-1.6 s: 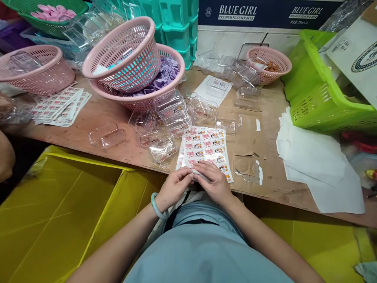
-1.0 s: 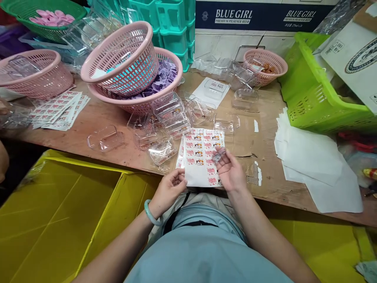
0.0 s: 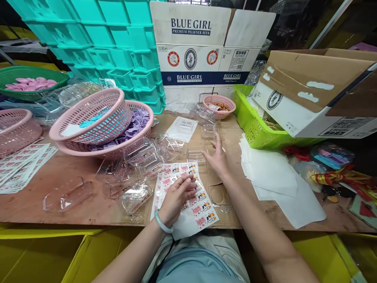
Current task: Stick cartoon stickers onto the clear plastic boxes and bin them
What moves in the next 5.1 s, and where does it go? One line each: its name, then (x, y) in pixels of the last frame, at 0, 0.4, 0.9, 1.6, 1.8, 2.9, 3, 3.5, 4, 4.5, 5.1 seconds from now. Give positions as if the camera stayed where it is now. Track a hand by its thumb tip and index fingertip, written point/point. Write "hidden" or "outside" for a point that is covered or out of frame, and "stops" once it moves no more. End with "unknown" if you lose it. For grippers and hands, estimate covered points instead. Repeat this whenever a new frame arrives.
cartoon sticker sheet: (191, 203) (191, 203) (191, 203) (191, 203) (191, 203) (191, 203) (191, 203) (191, 203) (183, 205) stops
clear plastic box: (198, 156) (191, 171) (181, 192) (179, 194) (179, 194) (185, 191) (183, 191) (186, 198) (218, 163) stops
cartoon cat sticker: (216, 134) (202, 162) (195, 176) (184, 193) (184, 193) (186, 190) (185, 191) (187, 200) (217, 165) stops
cartoon cat sticker: hidden hidden hidden hidden hidden hidden hidden hidden (178, 209) (176, 205) (207, 178)
left hand: (191, 178)/(193, 176) (175, 170)/(185, 169) (176, 206)/(174, 185) (175, 211)/(176, 184) (175, 211)/(176, 184) (178, 201)/(176, 186) (178, 200)/(176, 186) (169, 214)/(168, 192) (175, 235)/(179, 240) (173, 222)/(179, 220) (165, 224)/(163, 207)
right hand: (204, 152)/(214, 135) (206, 169)/(204, 159) (193, 194)/(196, 180) (182, 194)/(185, 197) (181, 194)/(184, 198) (187, 191)/(203, 172) (186, 191)/(196, 175) (193, 202)/(192, 181) (194, 237)/(184, 216) (171, 220)/(167, 212) (209, 176)/(204, 174)

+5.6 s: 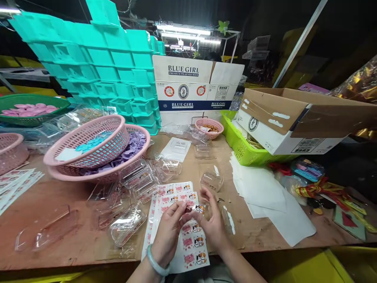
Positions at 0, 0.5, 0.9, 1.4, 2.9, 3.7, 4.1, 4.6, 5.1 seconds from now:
clear plastic box: (203, 152) (200, 149) (203, 182) (185, 213) (174, 220) (174, 220) (174, 220) (177, 217) (179, 217)
cartoon cat sticker: (195, 208) (224, 180) (219, 168) (203, 179) (177, 219) stops
left hand: (188, 203)/(190, 205) (208, 156)/(204, 143) (196, 170)/(200, 171) (176, 214)/(181, 202) (169, 227)/(173, 210) (169, 228)/(174, 210) (170, 227)/(174, 211) (175, 221)/(174, 212) (175, 228)/(173, 214)
right hand: (192, 211)/(196, 192) (223, 183)/(225, 177) (206, 193)/(222, 166) (194, 199)/(202, 178) (177, 220)/(181, 228) (175, 220)/(179, 229) (177, 218)/(180, 227) (181, 217)/(181, 220) (184, 216)/(185, 201)

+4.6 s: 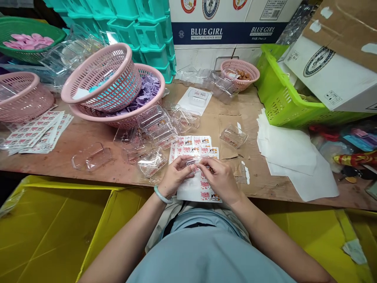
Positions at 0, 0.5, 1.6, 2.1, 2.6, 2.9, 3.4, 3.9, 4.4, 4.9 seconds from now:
clear plastic box: (234, 137) (234, 137) (198, 93) (192, 96) (188, 103) stops
clear plastic box: (194, 164) (196, 164) (189, 121) stops
clear plastic box: hidden hidden (223, 85) (223, 85) (223, 85) (225, 82) (217, 141) (238, 149) (236, 126) (236, 126)
cartoon cat sticker: (232, 139) (232, 139) (198, 96) hidden hidden hidden hidden hidden hidden hidden
left hand: (195, 166)/(192, 159) (195, 171)/(192, 160) (208, 146)/(211, 135) (203, 142)/(206, 133) (203, 143)/(206, 136) (204, 143)/(207, 137) (210, 135)/(208, 126) (220, 160)/(218, 150) (172, 177)/(171, 169) (187, 176)/(187, 177)
right hand: (201, 164)/(200, 166) (204, 163)/(205, 151) (199, 106)/(208, 84) (190, 96)/(192, 85) (193, 106)/(196, 105) (217, 83)/(219, 78) (226, 153)/(221, 149) (249, 144)/(245, 136) (209, 197)/(197, 184) (194, 188)/(191, 172)

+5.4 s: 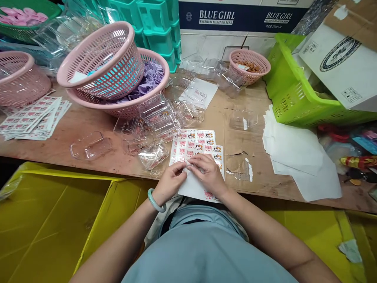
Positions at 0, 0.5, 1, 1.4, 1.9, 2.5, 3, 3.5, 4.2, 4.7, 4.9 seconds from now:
clear plastic box: (243, 120) (243, 120) (243, 120) (243, 120) (244, 115) (210, 153) (202, 158) (200, 161) stops
cartoon cat sticker: (193, 160) (199, 152) (197, 158) (228, 144) (257, 93) (247, 118) (227, 137) (206, 162) stops
left hand: (189, 173)/(195, 167) (187, 171)/(188, 163) (194, 161)/(198, 160) (206, 155)/(208, 154) (218, 147)/(217, 144) (211, 160)/(206, 146) (194, 156)/(198, 150) (191, 154)/(197, 151) (192, 152)/(199, 151) stops
right hand: (190, 166)/(187, 163) (204, 149)/(201, 148) (196, 172)/(197, 154) (234, 141)/(230, 143) (238, 122)/(258, 95) (229, 146)/(238, 123) (222, 149)/(226, 139) (210, 160)/(212, 164) (208, 161)/(212, 166) stops

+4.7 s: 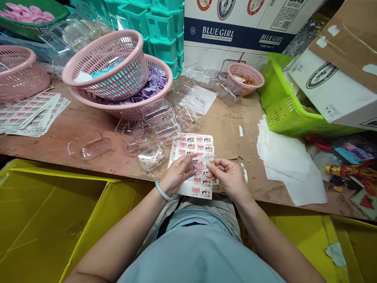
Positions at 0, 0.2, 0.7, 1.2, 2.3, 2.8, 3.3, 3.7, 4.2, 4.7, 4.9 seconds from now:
clear plastic box: (199, 166) (199, 165) (202, 162) (204, 163) (193, 100) (193, 100) hidden hidden hidden hidden hidden
clear plastic box: (229, 91) (229, 91) (229, 91) (229, 91) (228, 87) (231, 112) (233, 131) (232, 145) (215, 141) (233, 149) (239, 146)
clear plastic box: hidden hidden hidden hidden hidden (235, 112) (254, 131) (243, 140) (237, 126) stops
left hand: (192, 154)/(198, 155) (192, 154)/(198, 155) (201, 164)/(199, 155) (202, 167)/(201, 154) (203, 144)/(204, 141) (211, 142)/(213, 130) (233, 132)/(232, 136) (226, 136)/(226, 141) (222, 141)/(220, 141) (229, 161)/(230, 157) (184, 169)/(185, 168)
right hand: (206, 164)/(210, 169) (206, 164)/(209, 169) (208, 164)/(210, 169) (214, 161)/(211, 153) (217, 97)/(229, 78) (227, 117)/(227, 102) (247, 136)/(245, 125) (240, 145)/(240, 130) (236, 131)/(243, 118) (245, 148)/(241, 137) (221, 174)/(228, 152)

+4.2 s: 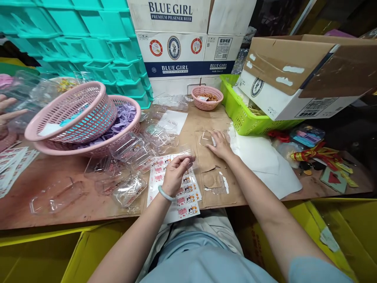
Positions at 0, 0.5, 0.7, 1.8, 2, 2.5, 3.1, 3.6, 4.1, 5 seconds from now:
cartoon sticker sheet: (179, 195) (179, 195) (175, 195) (186, 201) (186, 202) (176, 193) (179, 195) stops
clear plastic box: (184, 160) (206, 161) (211, 158) (211, 158) (211, 158) (211, 158) (211, 158) (209, 159) (179, 181) (178, 184)
cartoon cat sticker: hidden hidden hidden (166, 185) (166, 184) (191, 162) (197, 173) (226, 133) (195, 162) (179, 183)
left hand: (189, 159)/(189, 158) (198, 176)/(201, 172) (158, 196)/(162, 194) (169, 198)/(172, 192) (170, 199)/(171, 191) (160, 200)/(157, 186) (186, 184)/(189, 180) (193, 156)/(195, 158) (170, 184)/(172, 172) (170, 189)/(172, 174)
right hand: (208, 144)/(210, 131) (217, 158)/(210, 149) (199, 190)/(196, 167) (169, 195)/(162, 187) (170, 191)/(163, 186) (188, 169)/(183, 161) (205, 171)/(204, 173) (218, 152)/(228, 135) (197, 171)/(198, 164) (182, 180)/(187, 184)

